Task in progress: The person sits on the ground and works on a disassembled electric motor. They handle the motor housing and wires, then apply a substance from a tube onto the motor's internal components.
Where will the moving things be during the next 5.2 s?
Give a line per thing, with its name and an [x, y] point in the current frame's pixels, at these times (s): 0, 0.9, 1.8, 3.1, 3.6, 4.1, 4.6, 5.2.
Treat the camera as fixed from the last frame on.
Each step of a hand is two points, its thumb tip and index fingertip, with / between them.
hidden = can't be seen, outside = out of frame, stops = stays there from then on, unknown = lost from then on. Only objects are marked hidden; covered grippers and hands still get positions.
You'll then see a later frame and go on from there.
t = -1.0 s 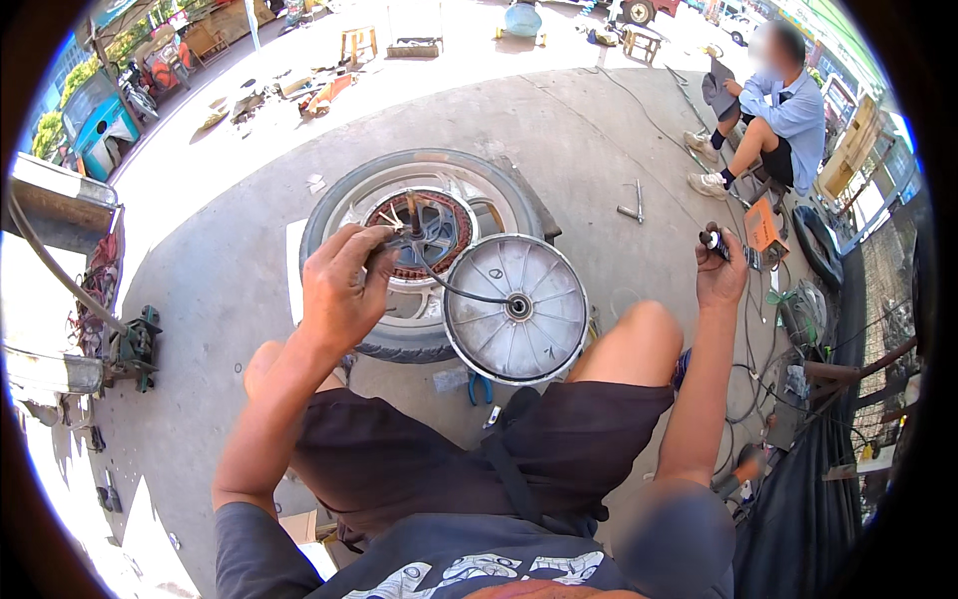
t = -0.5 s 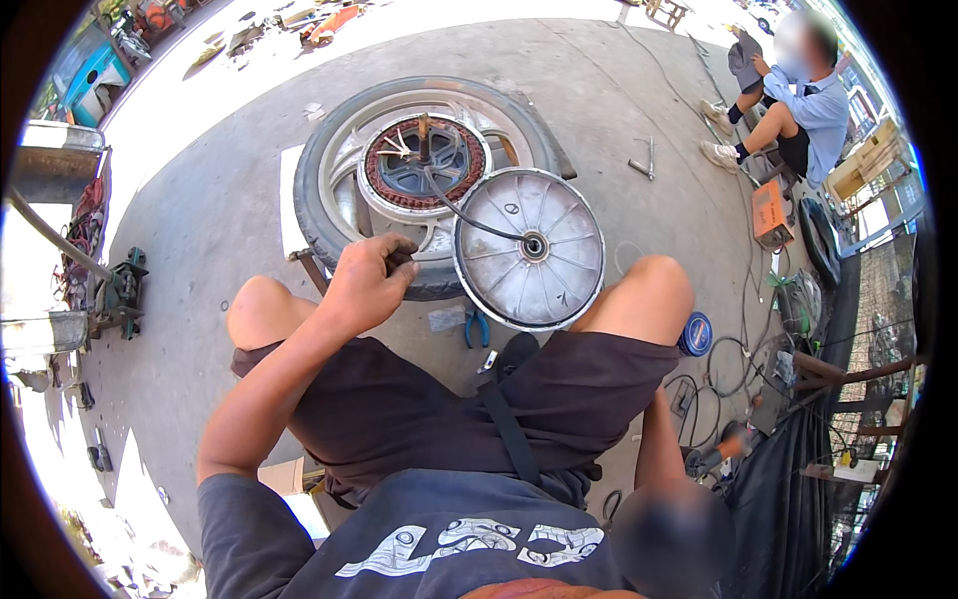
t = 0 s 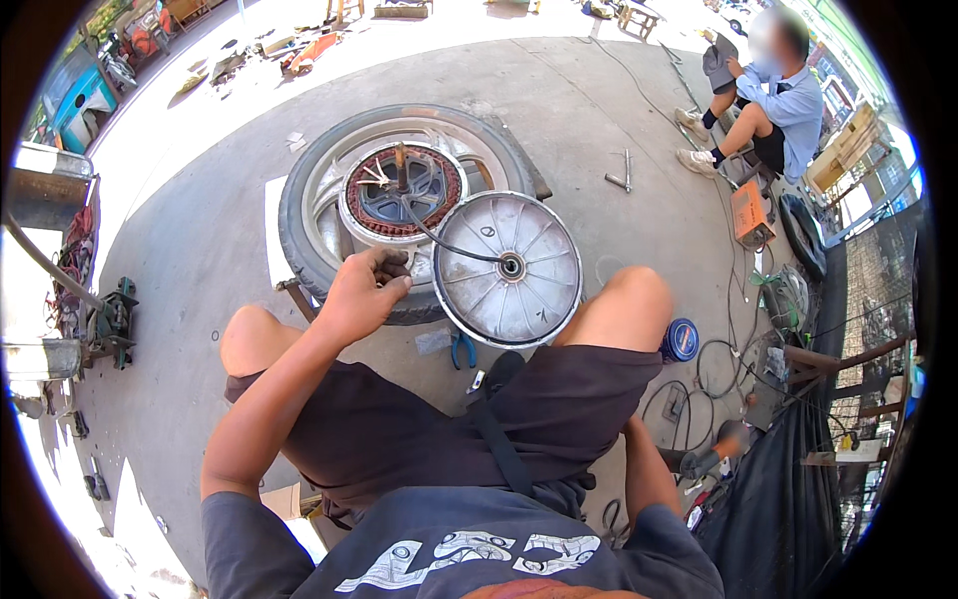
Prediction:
left hand: [407, 280]/[404, 262] [355, 243]/[352, 227] [439, 290]/[442, 270] [442, 291]/[456, 263] [446, 290]/[452, 259] [455, 269]/[460, 244] [465, 277]/[459, 241] [502, 311]/[486, 246]
right hand: [599, 402]/[604, 410] [616, 434]/[620, 438] [679, 237]/[666, 241] [588, 183]/[548, 230] [616, 182]/[554, 220] [610, 215]/[571, 218] [607, 234]/[568, 221] [608, 222]/[580, 221]

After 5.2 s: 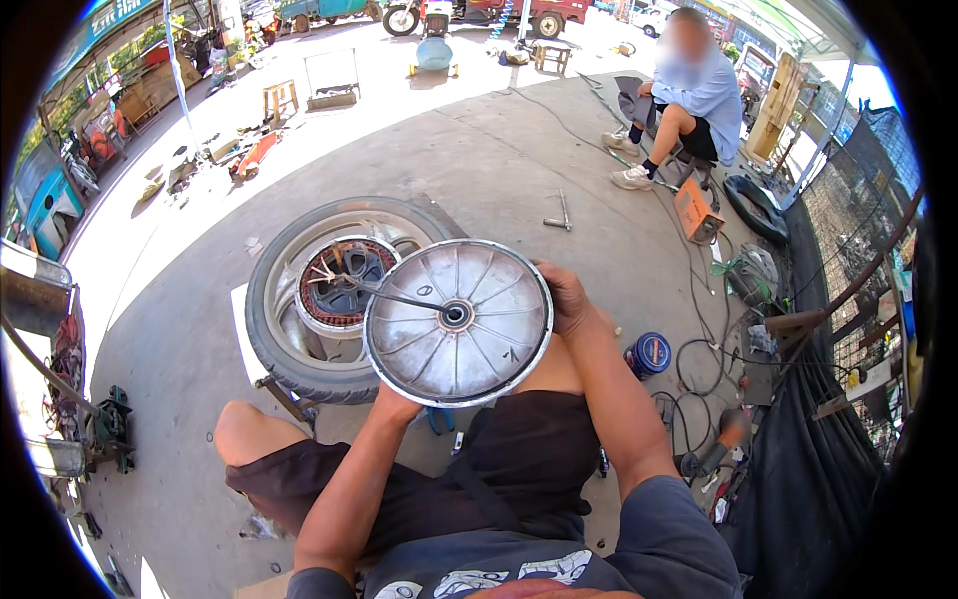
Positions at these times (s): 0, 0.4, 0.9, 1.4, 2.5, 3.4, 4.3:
round silver motor cover: [457, 319] [457, 320] [460, 316] [457, 315] [451, 319] [447, 315] [437, 314]
left hand: [451, 371]/[427, 317] [458, 379]/[429, 315] [460, 377]/[433, 319] [466, 370]/[441, 319] [412, 332]/[430, 307] [413, 332]/[425, 305] [433, 342]/[415, 305]
right hand: [532, 267]/[506, 274] [533, 267]/[506, 272] [532, 261]/[507, 271] [532, 263]/[507, 269] [532, 274]/[494, 272] [530, 330]/[507, 312] [466, 342]/[468, 348]

